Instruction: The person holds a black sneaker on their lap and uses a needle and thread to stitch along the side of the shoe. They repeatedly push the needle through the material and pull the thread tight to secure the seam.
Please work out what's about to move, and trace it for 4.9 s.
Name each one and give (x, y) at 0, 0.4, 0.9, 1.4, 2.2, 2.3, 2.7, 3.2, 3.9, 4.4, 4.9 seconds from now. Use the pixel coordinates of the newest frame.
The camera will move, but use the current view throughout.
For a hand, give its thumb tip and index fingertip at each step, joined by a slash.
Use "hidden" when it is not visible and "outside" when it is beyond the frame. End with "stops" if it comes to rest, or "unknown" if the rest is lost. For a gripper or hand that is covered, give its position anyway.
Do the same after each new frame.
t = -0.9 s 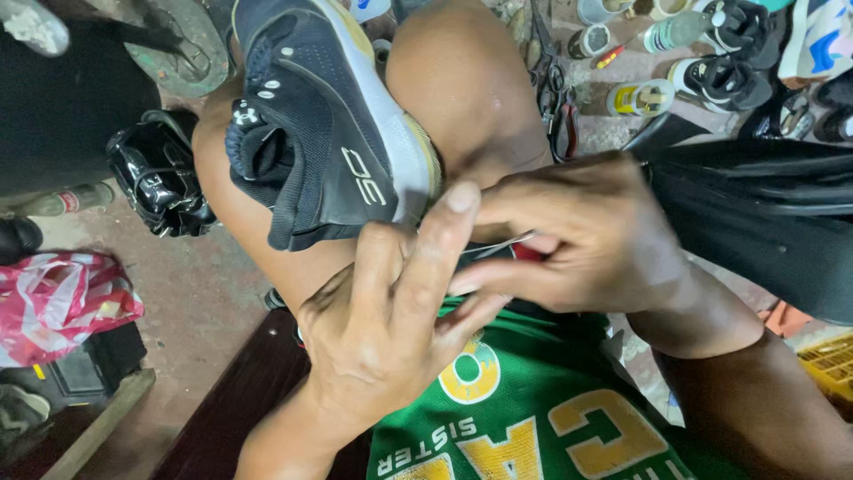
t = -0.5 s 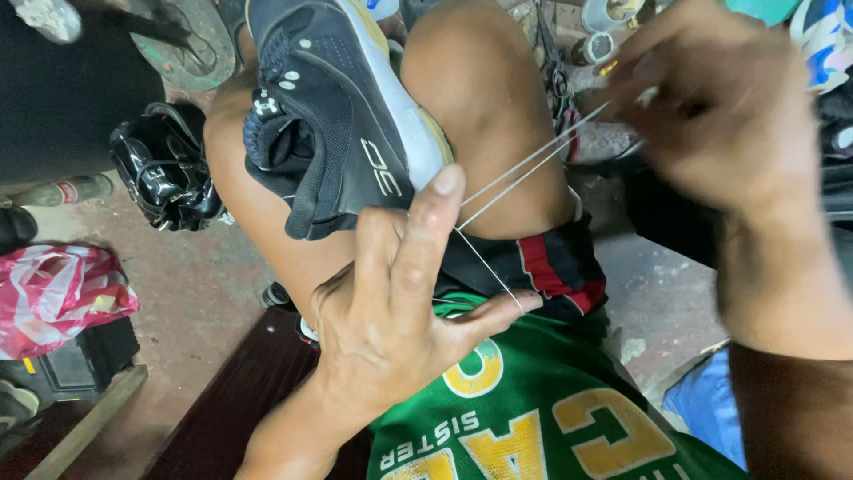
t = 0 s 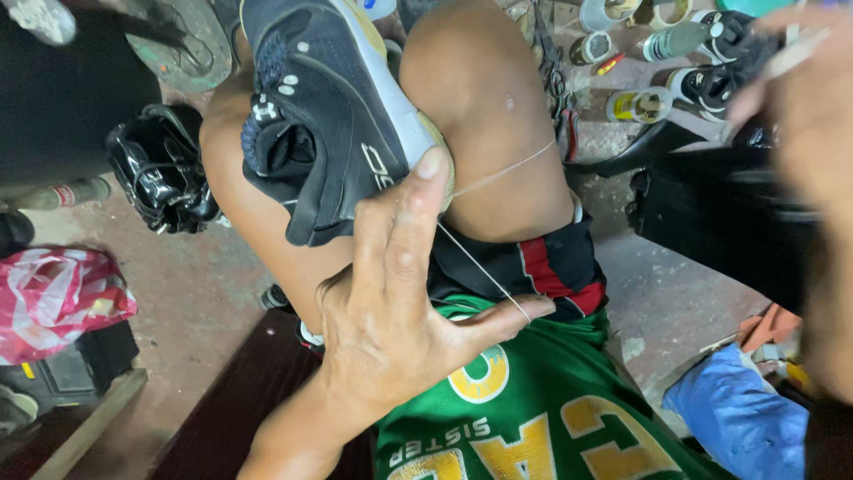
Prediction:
black sneaker with white sole: (339, 120) (338, 117) (356, 128) (353, 133) (363, 138) (363, 142) (371, 140) (367, 154) (364, 158) (373, 153) (367, 144)
stitching awl needle: (796, 53) (580, 239) (504, 226) (489, 220) (539, 237) (526, 234) (524, 215) (520, 214) (514, 212) (571, 187) (629, 161)
white thread: (473, 260) (488, 222) (530, 168) (274, 215) (250, 207) (250, 209) (255, 216) (286, 208) (546, 156) stops
left hand: (544, 307)/(427, 165) (384, 278)/(363, 221) (359, 215)/(344, 222) (180, 201)/(164, 274) (372, 228)/(370, 224) (372, 227)/(367, 225) (372, 220)/(343, 248) (401, 242)/(391, 249) (403, 243)/(411, 229) (394, 233)/(397, 219) (431, 252)/(379, 243)
right hand: (708, 122)/(701, 75) (582, 249)/(554, 204) (446, 268)/(469, 183) (423, 237)/(457, 182) (495, 270)/(491, 155) (470, 267)/(488, 158) (480, 237)/(508, 204) (519, 211)/(518, 228) (471, 200)/(490, 223) (500, 182)/(512, 204) (664, 119)/(590, 135)

